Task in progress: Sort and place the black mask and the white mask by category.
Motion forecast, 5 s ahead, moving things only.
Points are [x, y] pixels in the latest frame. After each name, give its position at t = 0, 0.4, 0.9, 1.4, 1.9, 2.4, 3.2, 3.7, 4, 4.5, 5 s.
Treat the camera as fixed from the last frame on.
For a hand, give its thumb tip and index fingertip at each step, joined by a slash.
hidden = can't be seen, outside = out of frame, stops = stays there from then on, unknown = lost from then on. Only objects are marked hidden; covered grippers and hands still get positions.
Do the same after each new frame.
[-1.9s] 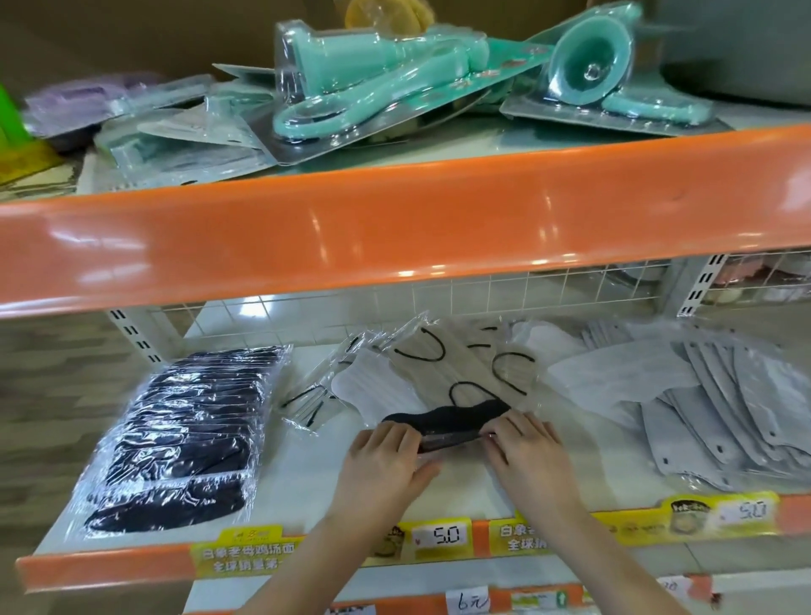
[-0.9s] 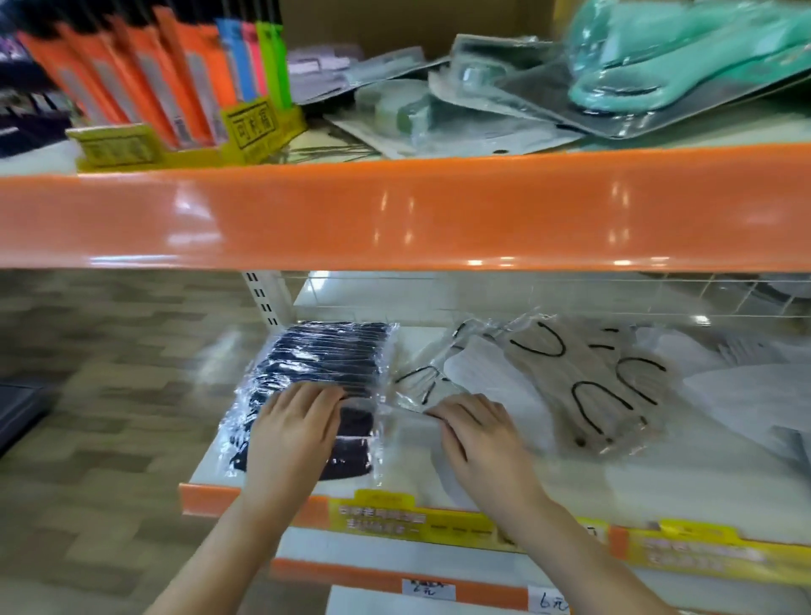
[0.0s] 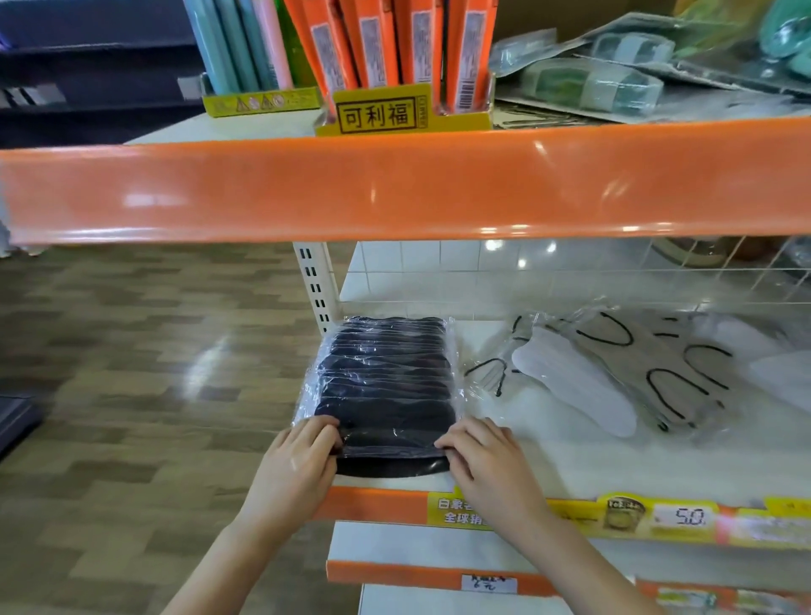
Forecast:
wrapped black mask: [388, 441] [388, 443] [390, 457] [350, 458] stops
wrapped white mask: [783, 378] [783, 378] [783, 378] [783, 378] [783, 378] [783, 378] [783, 378] [783, 378] [783, 378] outside [804, 329]
left hand: [323, 454]/[331, 451] [335, 454]/[333, 459] [372, 459]/[363, 451] [434, 453]/[432, 442] [559, 438]/[562, 426] [710, 451]/[702, 443] outside outside outside outside outside
right hand: [450, 447]/[437, 448] [444, 455]/[437, 453] [435, 461]/[434, 457] [455, 440]/[446, 437] [597, 427]/[587, 430] [771, 442]/[749, 434] outside outside outside outside outside

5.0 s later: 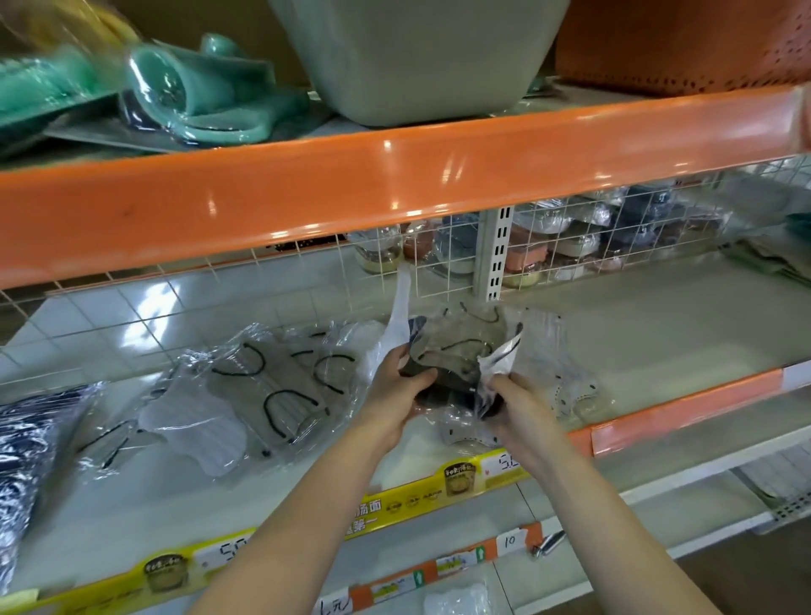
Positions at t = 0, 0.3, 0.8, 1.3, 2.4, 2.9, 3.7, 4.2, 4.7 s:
wrapped black mask: hidden hidden hidden [431, 406] [430, 414] [422, 418] [364, 426] [177, 464] outside
wrapped white mask: [394, 325] [376, 328] [377, 344] stops
bunch of white masks with black loops: [464, 349] [436, 358] [452, 348] [499, 338] [524, 334] stops
left hand: [434, 374]/[423, 349] [380, 392]/[371, 367] [401, 418]/[388, 417] [405, 458]/[397, 430] [408, 427]/[410, 398] [402, 421]/[401, 400] [317, 437]/[333, 415] [118, 488]/[138, 456] outside
right hand: [471, 375]/[471, 382] [493, 393]/[496, 360] [418, 431]/[413, 427] [450, 392]/[449, 360] [444, 431]/[430, 407] [464, 441]/[450, 421] [413, 430]/[402, 413] [239, 461]/[232, 449] [40, 527]/[23, 513]

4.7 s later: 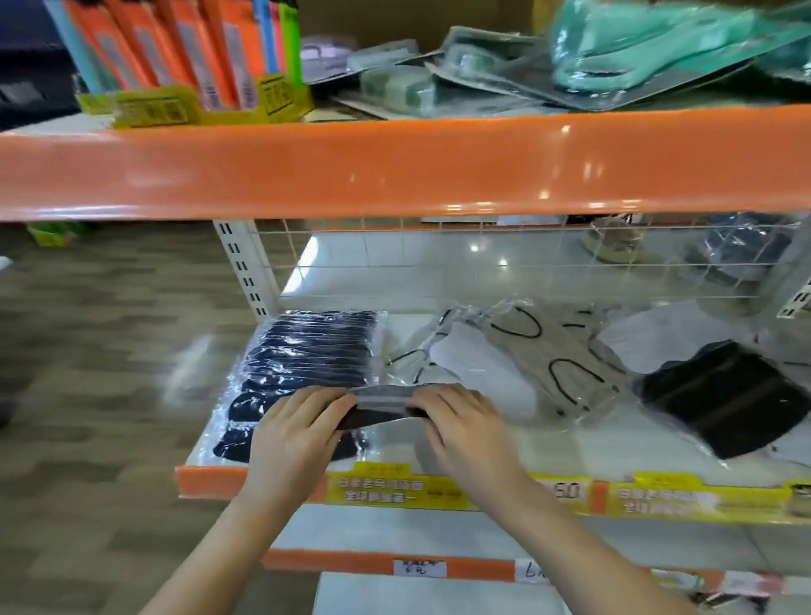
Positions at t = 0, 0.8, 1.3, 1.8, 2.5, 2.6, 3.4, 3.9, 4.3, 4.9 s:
wrapped black mask: [380, 404] [294, 436] [305, 441] [296, 446] [296, 425] [297, 422] [303, 410] [283, 418] stops
left hand: [334, 410]/[344, 395] [235, 448]/[253, 432] [291, 482]/[273, 450] [296, 461]/[286, 469] [297, 447]/[283, 449] [300, 444]/[284, 447] [306, 470]/[291, 435] [340, 430]/[339, 426] [432, 419]/[431, 418] [617, 437]/[615, 434]
right hand: [431, 418]/[414, 403] [339, 463]/[313, 437] [324, 466]/[318, 448] [320, 490]/[317, 460] [308, 447]/[316, 442] [309, 443]/[317, 439] [316, 446]/[323, 433] [353, 431]/[350, 416] [464, 423]/[454, 412] [672, 427]/[661, 411]

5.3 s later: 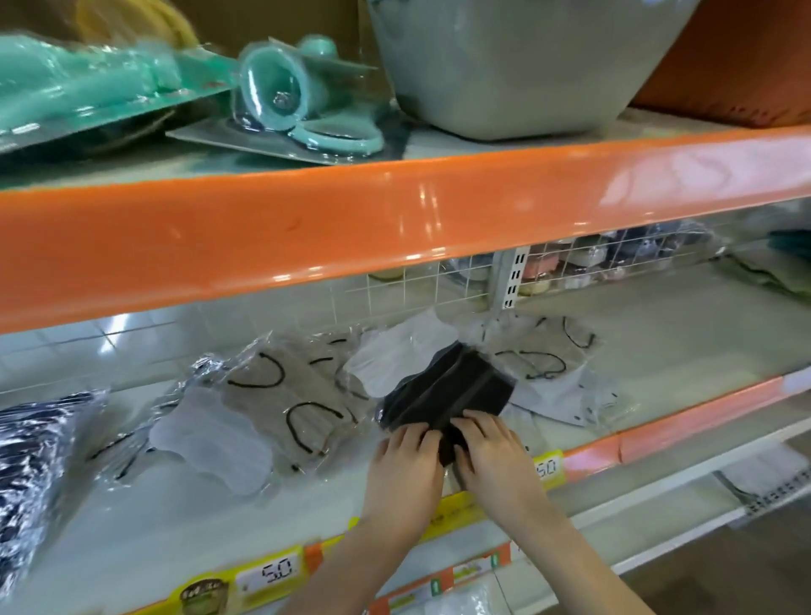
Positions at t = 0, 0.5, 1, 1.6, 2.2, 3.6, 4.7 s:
wrapped black mask: [482, 403] [477, 413] [465, 420] [435, 433] [393, 419] outside outside
left hand: [435, 466]/[439, 461] [453, 484]/[438, 457] [439, 470]/[437, 447] [426, 498]/[408, 470] [350, 435]/[353, 427] outside outside
right hand: [460, 454]/[457, 433] [466, 450]/[453, 449] [463, 468]/[455, 452] [463, 463]/[456, 454] [437, 431]/[429, 412] outside outside

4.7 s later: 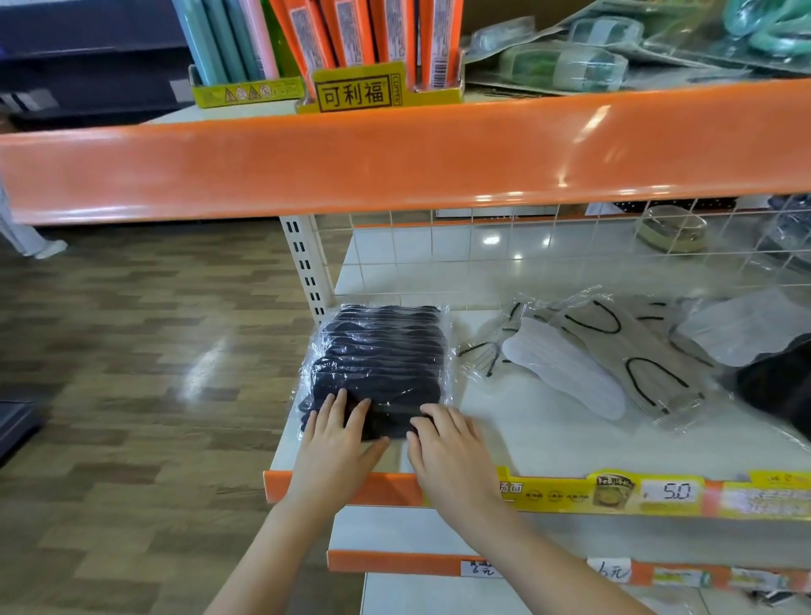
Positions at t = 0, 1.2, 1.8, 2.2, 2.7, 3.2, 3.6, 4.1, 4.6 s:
wrapped black mask: [380, 417] [362, 426] stops
wrapped black mask: hidden outside outside outside outside outside outside [776, 385] [614, 375]
left hand: [384, 440]/[361, 417] [636, 425]/[635, 420] [786, 458]/[797, 444] outside/[803, 438] outside outside [784, 427]/[763, 421] [728, 384]/[701, 388] [550, 374]/[552, 379]
right hand: [414, 431]/[415, 430] [679, 430]/[677, 408] [804, 451]/outside [796, 454]/[810, 418] outside outside outside outside [658, 381]/[638, 377]

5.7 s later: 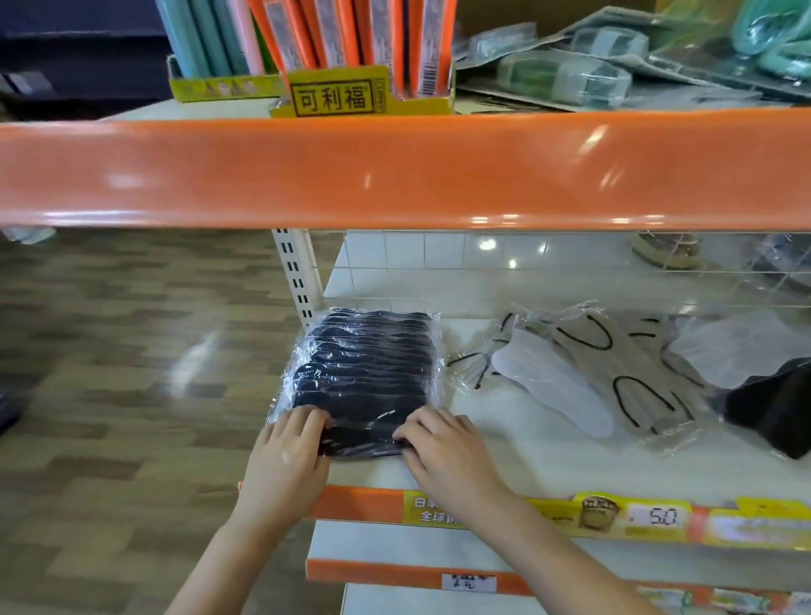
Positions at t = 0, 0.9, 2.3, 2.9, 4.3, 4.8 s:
wrapped black mask: [788, 416] [788, 416] [788, 416] [788, 416] [792, 427] [734, 411]
left hand: [310, 457]/[324, 427] [325, 455]/[333, 435] [597, 448]/[604, 441] [766, 460]/[766, 454] outside/[789, 428] [758, 408]/[739, 395]
right hand: [407, 448]/[398, 445] [398, 457]/[397, 445] [651, 430]/[628, 422] [787, 456]/[776, 430] [810, 462]/outside outside

